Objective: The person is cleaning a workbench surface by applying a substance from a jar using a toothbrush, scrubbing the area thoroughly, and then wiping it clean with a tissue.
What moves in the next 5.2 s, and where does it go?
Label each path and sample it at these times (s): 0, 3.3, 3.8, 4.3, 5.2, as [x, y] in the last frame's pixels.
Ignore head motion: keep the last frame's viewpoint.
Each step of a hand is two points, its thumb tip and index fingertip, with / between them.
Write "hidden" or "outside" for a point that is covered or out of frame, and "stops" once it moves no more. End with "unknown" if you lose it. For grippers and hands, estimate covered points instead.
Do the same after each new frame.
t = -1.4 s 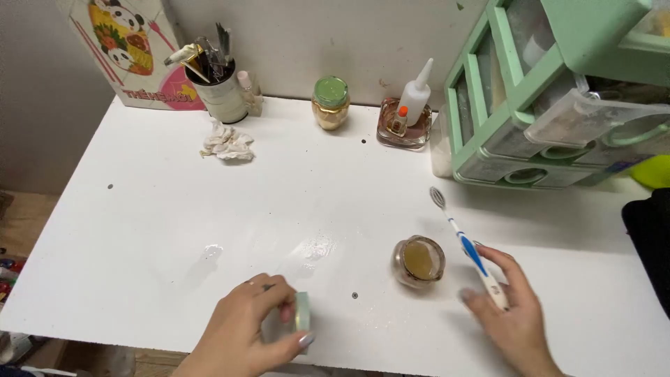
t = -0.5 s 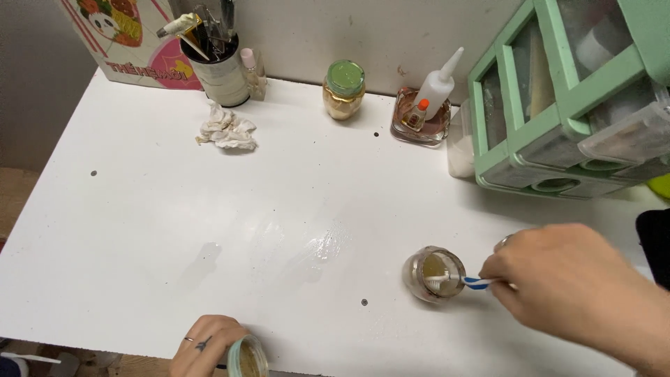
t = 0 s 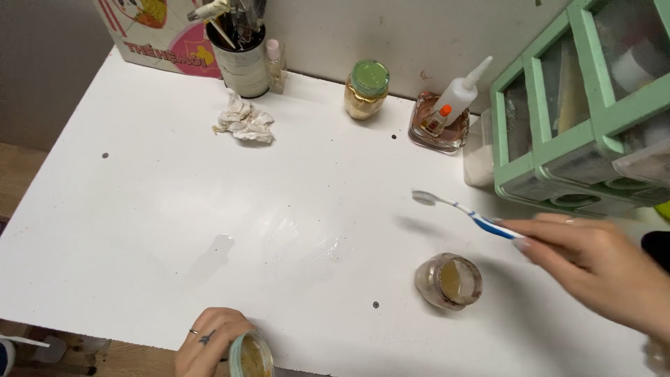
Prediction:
blue and white toothbrush: [484, 222] [558, 268] [400, 225] [394, 192] [380, 164]
pale green jar lid: [251, 358] [234, 367] [213, 369] hidden hidden
left hand: [254, 361]/[259, 335] [199, 349]/[179, 348] [182, 363]/[176, 356] [186, 351]/[211, 362] [189, 350]/[209, 353]
right hand: [525, 246]/[494, 224] [602, 281]/[579, 266] [423, 225]/[409, 224] [410, 197]/[402, 195] [397, 166]/[392, 164]

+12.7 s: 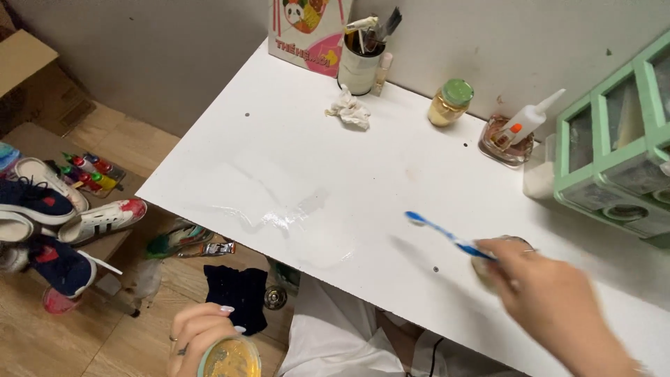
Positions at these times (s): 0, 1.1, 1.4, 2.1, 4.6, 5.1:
blue and white toothbrush: [465, 247] [405, 211] [408, 204] [409, 202] [431, 211] [406, 209]
pale green jar lid: [231, 360] [218, 358] [216, 360] [217, 357] [241, 348] [246, 340]
left hand: [241, 350]/[240, 324] [217, 347]/[230, 323] [221, 343]/[226, 323] [222, 344]/[224, 319] [230, 337]/[232, 329] [231, 326]/[241, 338]
right hand: [491, 270]/[481, 245] [417, 228]/[413, 218] [418, 224]/[413, 214] [420, 221]/[413, 212] [436, 236]/[434, 233] [426, 236]/[418, 221]

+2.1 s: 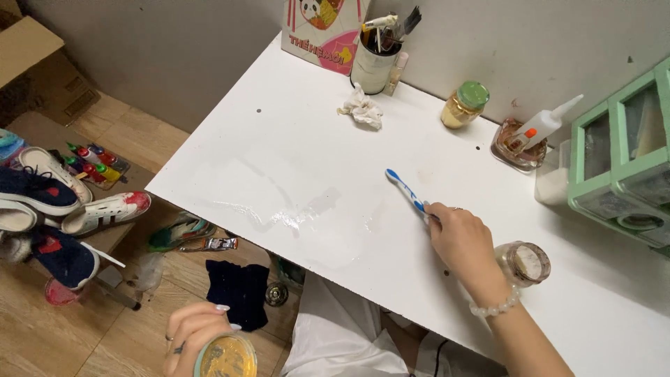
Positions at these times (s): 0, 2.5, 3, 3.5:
blue and white toothbrush: [419, 205] [441, 214] [414, 211] [433, 206]
pale green jar lid: [227, 358] [249, 349] [252, 340] [248, 341]
left hand: [233, 345]/[234, 319] [239, 337]/[239, 328] [238, 325]/[247, 338] [214, 330]/[197, 334]
right hand: [431, 224]/[423, 215] [445, 239]/[443, 237] [435, 240]/[426, 223] [440, 226]/[438, 228]

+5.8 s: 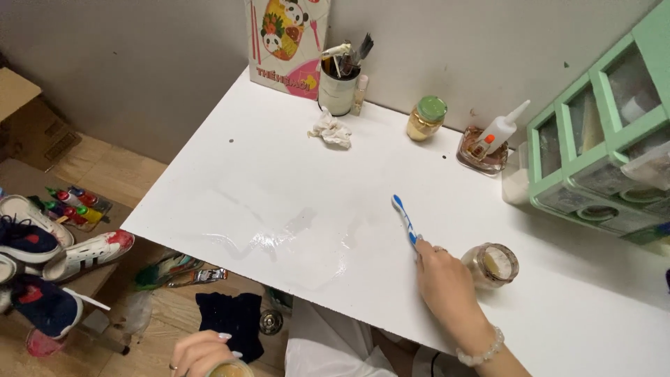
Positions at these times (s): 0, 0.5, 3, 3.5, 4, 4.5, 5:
blue and white toothbrush: [412, 237] [409, 240] [524, 297] [526, 276] [532, 305] [418, 333] [413, 352]
pale green jar lid: [230, 371] outside [225, 366] [226, 362] [274, 367] [329, 355] [333, 354]
left hand: [199, 360]/[195, 362] [189, 363]/outside [190, 353]/[173, 364] [194, 340]/[218, 343] [263, 356]/[280, 338] [327, 358]/[315, 361] [333, 359]/[330, 343]
right hand: [417, 261]/[416, 252] [414, 262]/[412, 260] [540, 332]/[533, 306] [548, 285]/[543, 298] [549, 337]/[542, 311] [434, 357]/[431, 337] [442, 370]/[431, 352]

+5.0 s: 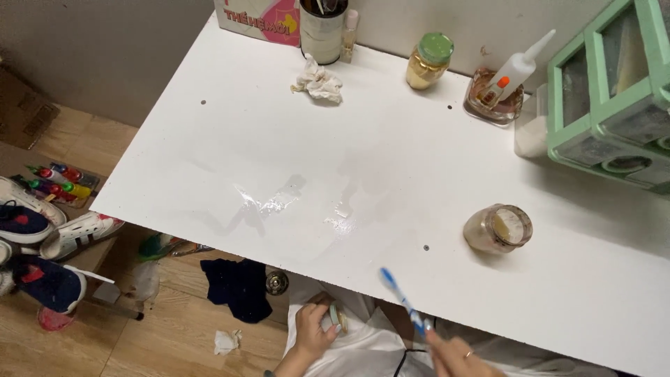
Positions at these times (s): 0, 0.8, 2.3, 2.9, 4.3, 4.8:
blue and white toothbrush: [417, 319] [383, 301] [398, 270] [359, 248] [526, 239] [613, 209]
left hand: [337, 323]/[334, 306] [338, 324]/[334, 312] [338, 323]/[331, 314] [338, 323]/[330, 316] [342, 320]/[340, 303] [351, 326]/[337, 321]
right hand: [446, 336]/[435, 320] [397, 323]/[392, 304] [405, 304]/[403, 286] [374, 263]/[373, 244] [558, 239]/[558, 254] [623, 214]/[619, 212]

